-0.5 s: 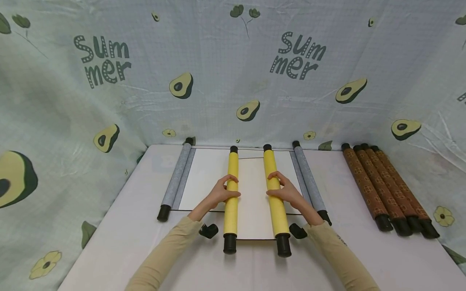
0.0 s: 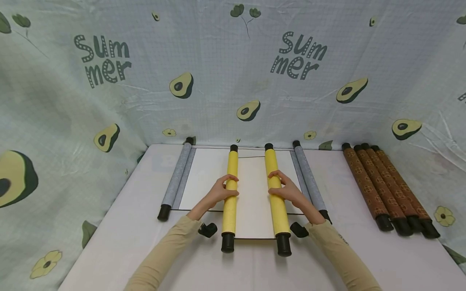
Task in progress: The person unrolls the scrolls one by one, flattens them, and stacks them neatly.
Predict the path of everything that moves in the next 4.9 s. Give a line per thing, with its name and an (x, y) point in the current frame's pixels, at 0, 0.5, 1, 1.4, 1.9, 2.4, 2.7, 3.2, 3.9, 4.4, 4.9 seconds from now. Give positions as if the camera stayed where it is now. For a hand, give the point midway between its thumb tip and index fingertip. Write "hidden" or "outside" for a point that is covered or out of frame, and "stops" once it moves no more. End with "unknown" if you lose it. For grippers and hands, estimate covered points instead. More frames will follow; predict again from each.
right hand: (266, 184) (267, 185) (267, 186) (268, 188) (270, 186) (271, 186) (270, 187) (271, 187) (273, 187) stops

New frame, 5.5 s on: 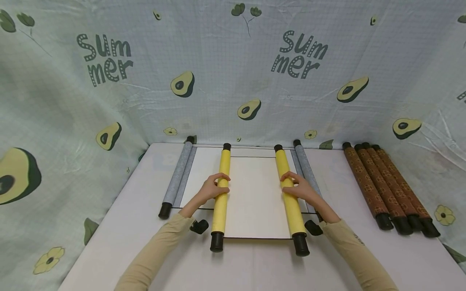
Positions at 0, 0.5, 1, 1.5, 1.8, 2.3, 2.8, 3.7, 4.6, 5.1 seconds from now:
left hand: (227, 185) (226, 186) (222, 185) (221, 185) (220, 187) (217, 185) (217, 185) (213, 186) stops
right hand: (279, 185) (280, 185) (284, 184) (285, 186) (284, 188) (288, 186) (289, 185) (290, 187) (293, 188) (294, 188)

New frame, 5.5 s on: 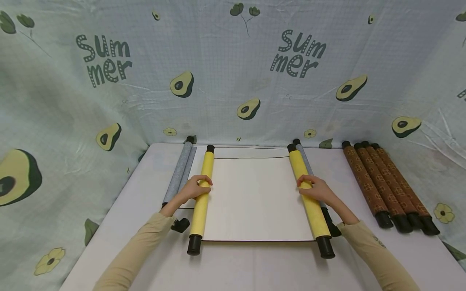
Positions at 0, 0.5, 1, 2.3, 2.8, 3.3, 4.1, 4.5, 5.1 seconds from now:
left hand: (208, 187) (207, 189) (203, 188) (201, 186) (200, 186) (199, 189) (195, 187) (195, 188) (193, 183)
right hand: (295, 188) (294, 189) (299, 187) (303, 189) (306, 188) (304, 189) (310, 188) (311, 189) (313, 185)

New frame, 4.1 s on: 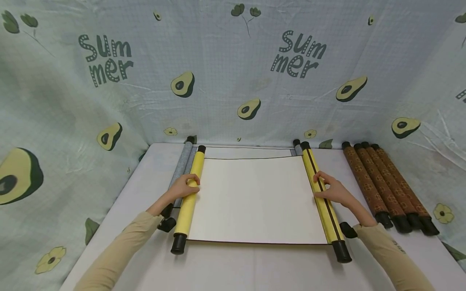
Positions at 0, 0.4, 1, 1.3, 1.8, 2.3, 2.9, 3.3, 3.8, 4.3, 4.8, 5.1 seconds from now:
left hand: (196, 187) (197, 188) (194, 183) (192, 182) (192, 184) (190, 182) (188, 185) (186, 184) (185, 183) stops
right hand: (311, 188) (312, 189) (313, 185) (316, 184) (317, 183) (319, 183) (323, 185) (325, 186) (327, 186) (329, 183) stops

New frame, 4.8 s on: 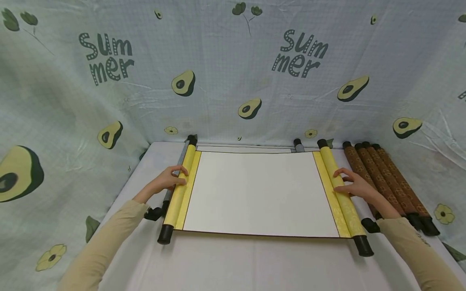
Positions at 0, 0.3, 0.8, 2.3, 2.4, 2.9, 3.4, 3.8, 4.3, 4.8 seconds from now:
yellow scroll with white paper: (261, 192) (261, 191) (261, 189) (257, 176) stops
left hand: (185, 179) (185, 179) (184, 173) (180, 162) (180, 162) (182, 161) (185, 161) (187, 163) (193, 171) (187, 190)
right hand: (331, 182) (332, 181) (334, 179) (324, 168) (324, 168) (323, 167) (321, 168) (320, 169) (320, 175) (325, 188)

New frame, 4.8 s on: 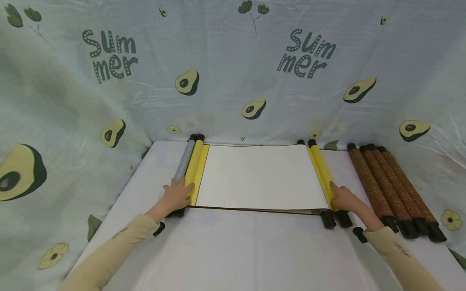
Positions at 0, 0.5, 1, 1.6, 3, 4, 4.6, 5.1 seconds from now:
brown patterned scroll: (377, 186) (377, 186) (377, 186) (377, 186) (379, 187) (379, 190) (377, 192) (366, 185)
left hand: (189, 190) (187, 189) (185, 195) (196, 201) (225, 224) (225, 223) (224, 226) (227, 227)
right hand: (329, 191) (330, 195) (331, 198) (341, 200) (372, 199) (373, 202) (374, 200) (366, 202)

